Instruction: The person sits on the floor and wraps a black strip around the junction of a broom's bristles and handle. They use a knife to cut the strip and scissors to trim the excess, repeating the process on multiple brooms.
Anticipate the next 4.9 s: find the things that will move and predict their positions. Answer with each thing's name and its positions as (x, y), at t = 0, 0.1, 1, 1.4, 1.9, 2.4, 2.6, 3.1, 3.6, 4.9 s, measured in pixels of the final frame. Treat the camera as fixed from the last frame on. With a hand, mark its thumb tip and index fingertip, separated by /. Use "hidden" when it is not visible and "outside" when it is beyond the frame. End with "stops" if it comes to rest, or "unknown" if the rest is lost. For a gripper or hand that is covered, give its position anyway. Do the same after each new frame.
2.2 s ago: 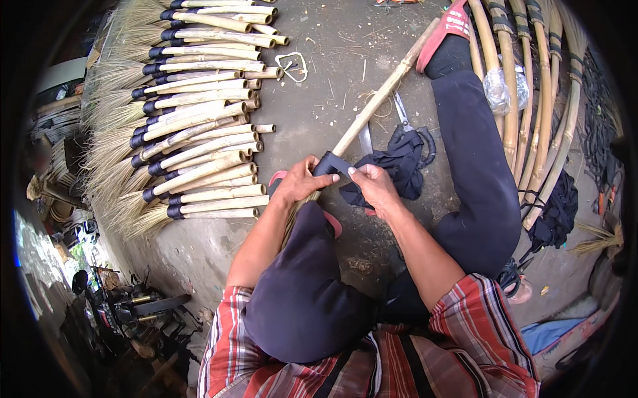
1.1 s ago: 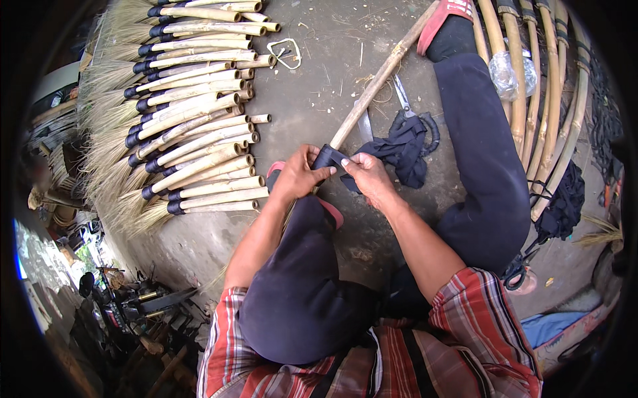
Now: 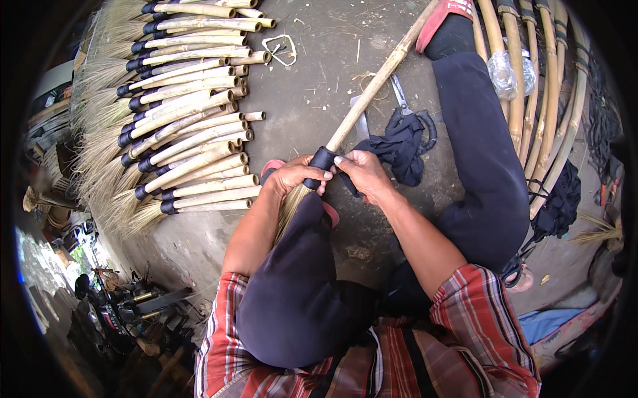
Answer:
straw broom with bamboo handle: (328, 150) (325, 147) (326, 147) (326, 144) (315, 135) (312, 131) (311, 130) (313, 133) (321, 133) (324, 139)
black binding strip: (322, 162) (319, 158) (321, 156) (322, 150) (315, 142) (313, 138) (312, 138) (314, 139) (319, 139) (318, 144)
left hand: (328, 175)/(331, 168) (327, 166)/(323, 154) (331, 172)/(318, 158) (323, 155)/(315, 150) (312, 143)/(302, 138) (307, 139)/(300, 139) (308, 140)/(300, 140) (312, 141)/(303, 138) (318, 143)/(308, 138) (325, 148)/(312, 140)
right hand: (333, 157)/(335, 165) (330, 155)/(332, 163) (333, 158)/(337, 163) (335, 156)/(340, 151) (533, 206)/(521, 207) (484, 242)/(491, 242) (480, 237)/(492, 236) (481, 229)/(491, 229) (496, 245)/(496, 246) (327, 141)/(325, 132)

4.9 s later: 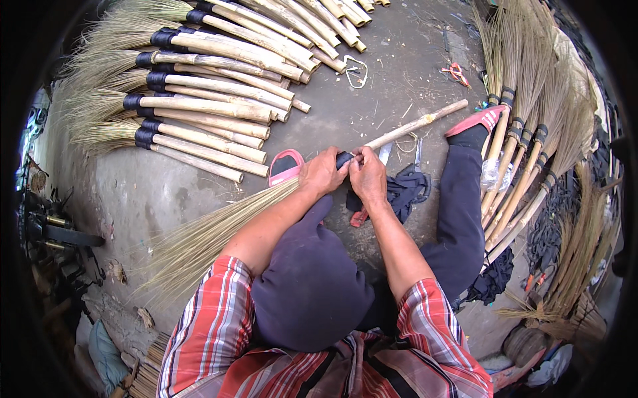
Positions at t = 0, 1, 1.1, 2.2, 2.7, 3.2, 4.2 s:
straw broom with bamboo handle: (349, 157) (346, 157) (348, 155) (346, 154) (349, 155) (348, 155) (341, 143)
black binding strip: (344, 158) (347, 161) (346, 159) (340, 157) (343, 159) (343, 159) (333, 149)
knife with red handle: (359, 214) (388, 182) (384, 175) (364, 180) (370, 175) (365, 177) (355, 214)
left hand: (347, 164)/(336, 153) (347, 161)/(343, 156) (346, 161)/(340, 156) (345, 161)/(337, 148) (344, 169)/(336, 152) (344, 168)/(335, 151) (335, 159)/(327, 140)
right hand: (355, 160)/(357, 152) (370, 195)/(378, 195) (367, 194)/(378, 197) (351, 199)/(361, 202) (350, 200)/(361, 202) (350, 201)/(362, 203) (344, 222)/(354, 225)

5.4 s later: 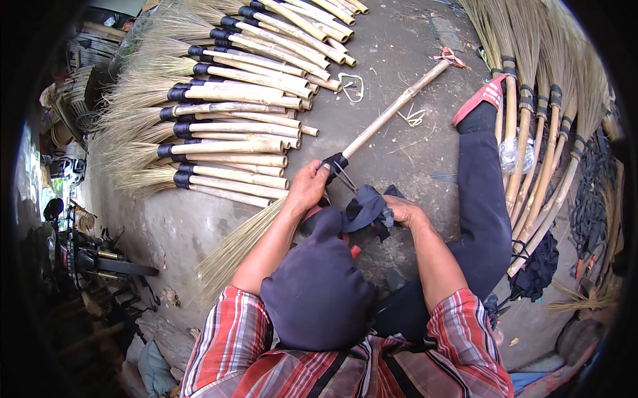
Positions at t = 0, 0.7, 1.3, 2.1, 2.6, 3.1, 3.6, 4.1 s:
straw broom with bamboo handle: (343, 156) (356, 172) (350, 163) (357, 170) (355, 171) (363, 167) stops
black binding strip: (336, 163) (348, 176) (344, 166) (349, 175) (349, 177) (362, 171) stops
bundle of black cloth strip: (367, 209) (371, 199) (411, 189) stops
black-handled scissors: (356, 191) (356, 176) (437, 175) stops
left hand: (327, 168)/(330, 176) (342, 190)/(348, 186) (339, 180)/(334, 161) (350, 176)/(351, 171) (350, 182)/(350, 171) (356, 185)/(345, 168) (354, 188)/(339, 172) (359, 183)/(345, 174)
right hand: (369, 214)/(359, 204) (364, 203)/(362, 202) (427, 187)/(437, 184) (378, 177)/(366, 188) (362, 174)/(357, 183) (378, 181)/(375, 189) (378, 190)/(376, 197) (372, 188)/(374, 193)

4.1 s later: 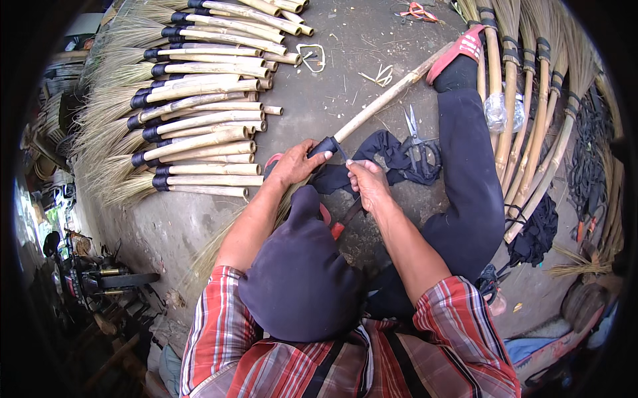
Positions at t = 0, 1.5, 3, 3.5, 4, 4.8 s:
straw broom with bamboo handle: (335, 140) (336, 139) (327, 131) (325, 130) (334, 132) (339, 131)
black binding strip: (331, 146) (329, 145) (318, 133) (316, 133) (328, 136) (335, 133)
left hand: (331, 158)/(316, 150) (331, 150)/(321, 139) (328, 133)/(316, 131) (325, 133)/(315, 130) (335, 137)/(324, 133) (341, 136)/(329, 132)
right hand: (346, 161)/(350, 166) (337, 141)/(341, 147) (490, 270)/(484, 269) (467, 261)/(471, 262) (477, 256)/(473, 255) (482, 264)/(480, 265)

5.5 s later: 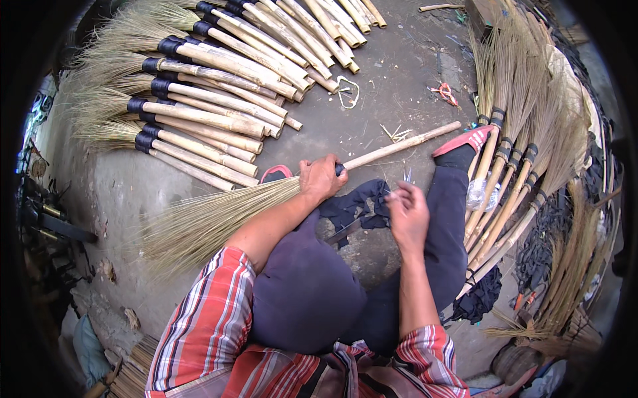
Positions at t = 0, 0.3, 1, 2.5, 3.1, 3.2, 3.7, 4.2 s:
knife with red handle: (341, 234) (341, 234) (341, 234) (367, 183) (360, 174) (354, 181) stops
right hand: (395, 196)/(399, 187) (351, 170)/(356, 163) (352, 171)/(359, 172) (354, 207)/(367, 201) (348, 202)/(356, 206) (347, 204)/(356, 208) stops

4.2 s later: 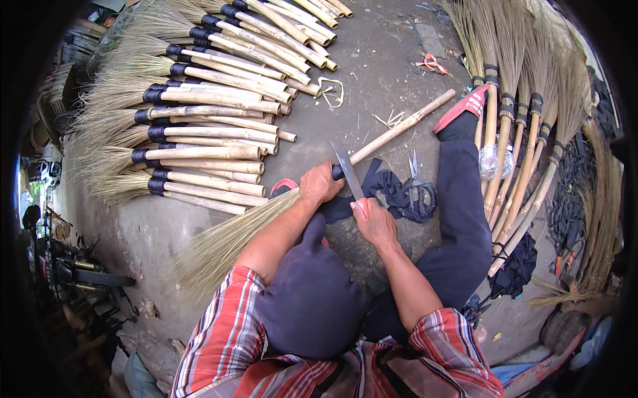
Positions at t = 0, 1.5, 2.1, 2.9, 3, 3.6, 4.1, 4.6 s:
black binding strip: (337, 172) (328, 177) (324, 181) (330, 175) stops
knife with red handle: (353, 183) (355, 185) (342, 190) (353, 179) (341, 188) (352, 182) (385, 192) (383, 209)
left hand: (343, 183)/(330, 171) (329, 192)/(317, 174) (331, 196)/(315, 178) (332, 188)/(317, 175) (332, 192)/(317, 175) (328, 189)/(316, 175) (322, 204)/(308, 181) (320, 197)/(311, 174)
right hand: (354, 205)/(367, 206) (361, 209)/(366, 203) (357, 210)/(362, 205) (357, 209)/(362, 205) (356, 210)/(361, 206) (359, 210)/(364, 206) (375, 197)/(391, 186) (470, 291)/(465, 299)

